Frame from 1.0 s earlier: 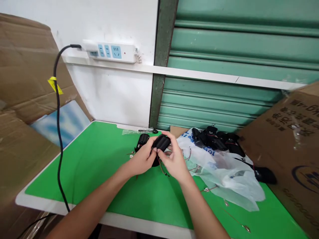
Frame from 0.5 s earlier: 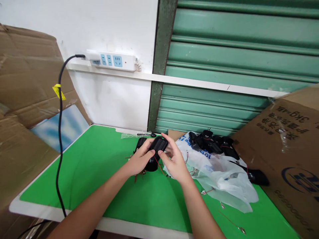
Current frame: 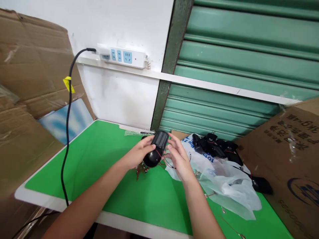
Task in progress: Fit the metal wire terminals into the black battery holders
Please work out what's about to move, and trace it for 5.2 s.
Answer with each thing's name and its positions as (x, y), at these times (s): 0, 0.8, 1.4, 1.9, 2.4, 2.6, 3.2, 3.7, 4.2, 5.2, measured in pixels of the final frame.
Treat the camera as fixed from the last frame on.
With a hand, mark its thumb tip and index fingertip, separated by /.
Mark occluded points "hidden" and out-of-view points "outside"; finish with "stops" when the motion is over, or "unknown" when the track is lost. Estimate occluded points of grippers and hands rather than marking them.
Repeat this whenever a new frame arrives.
black battery holder: (157, 149) (142, 137) (149, 148) (150, 149) (150, 149) (151, 149) (155, 149) (157, 151) stops
red wire with metal terminal: hidden (155, 162) (167, 149) (171, 150) (170, 149) (171, 146) (173, 143) (164, 148) stops
left hand: (157, 145)/(160, 138) (140, 129)/(149, 131) (150, 145)/(158, 143) (149, 148)/(161, 145) (152, 146)/(160, 146) (151, 142)/(162, 144) (154, 139)/(164, 146) (158, 144)/(162, 144) (158, 144)/(162, 142) (161, 147)/(164, 143)
right hand: (168, 145)/(168, 134) (159, 164)/(157, 166) (170, 150)/(168, 151) (172, 151)/(172, 152) (172, 153)/(171, 154) (172, 148)/(174, 149) (173, 143)/(172, 146) (166, 148)/(164, 150) stops

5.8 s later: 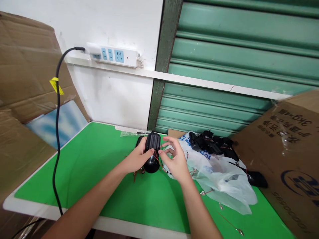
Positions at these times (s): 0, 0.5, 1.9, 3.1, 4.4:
red wire with metal terminal: (158, 153) (156, 160) (154, 159) (158, 160) (161, 159)

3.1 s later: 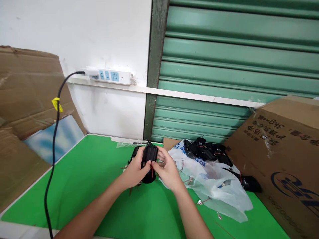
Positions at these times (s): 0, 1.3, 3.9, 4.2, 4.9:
black battery holder: (135, 153) (135, 153) (135, 159) (135, 161) (143, 151)
right hand: (150, 162)/(153, 148) (157, 156)/(154, 147) (133, 174)/(131, 166) (137, 170)/(133, 168) (153, 157)/(149, 157)

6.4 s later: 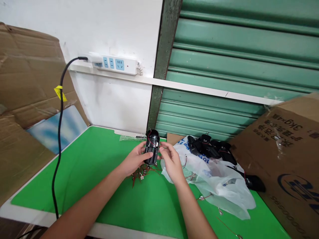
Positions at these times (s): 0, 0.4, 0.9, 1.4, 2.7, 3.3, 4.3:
black battery holder: (152, 147) (151, 148) (157, 163) (153, 153) (151, 154) stops
left hand: (156, 153)/(154, 144) (151, 153)/(155, 147) (141, 158)/(160, 155) (150, 146)/(154, 144) (149, 153)/(156, 147) stops
right hand: (160, 148)/(159, 144) (161, 147)/(159, 147) (164, 150)/(160, 154) (159, 147)/(163, 151) (155, 154)/(153, 144) (156, 154)/(158, 144) (155, 155)/(152, 153)

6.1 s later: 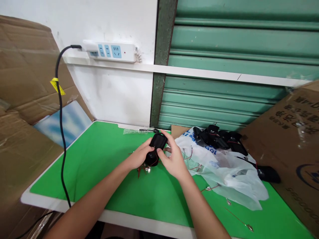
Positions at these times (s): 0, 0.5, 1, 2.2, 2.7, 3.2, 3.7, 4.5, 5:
black battery holder: (156, 149) (154, 149) (156, 150) (140, 133) (146, 144) (148, 145) (147, 145) (153, 147) (154, 149)
red wire with metal terminal: hidden hidden hidden (153, 153) (162, 142) (166, 141) (165, 140) (160, 144) (159, 145)
left hand: (154, 148)/(161, 143) (153, 148)/(162, 140) (158, 148)/(162, 142) (136, 128)/(144, 130) (143, 144)/(154, 142) (145, 144)/(156, 144) (144, 142)/(156, 144) (151, 136)/(161, 144) (151, 136)/(162, 144)
right hand: (159, 149)/(160, 130) (160, 149)/(159, 131) (161, 147)/(161, 131) (157, 153)/(154, 155) (166, 141)/(167, 141) (165, 140)/(166, 138) (161, 142)/(161, 143) (160, 143)/(159, 144) (160, 144)/(157, 146)

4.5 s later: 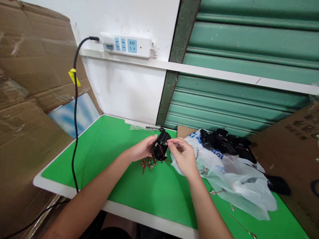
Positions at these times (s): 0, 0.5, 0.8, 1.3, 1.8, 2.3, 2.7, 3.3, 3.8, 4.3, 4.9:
red wire with metal terminal: (168, 143) (167, 144) (166, 144) (165, 145) (164, 146) (162, 155) (161, 156) (161, 153) (160, 152) (161, 152) (163, 154)
left hand: (159, 135)/(168, 143) (159, 134)/(169, 143) (159, 134)/(169, 145) (159, 137)/(165, 145) (162, 147)/(164, 140) (166, 147)/(168, 137) (165, 150)/(167, 140) (164, 147)/(165, 140) (161, 147)/(164, 139) stops
right hand: (168, 142)/(166, 143) (168, 144)/(164, 145) (167, 144)/(164, 146) (167, 145)/(163, 146) (164, 146)/(161, 141) (163, 149)/(166, 131) (162, 150)/(166, 140) (161, 147)/(166, 137) (159, 147)/(165, 136) (161, 147)/(166, 137) (163, 147)/(167, 136)

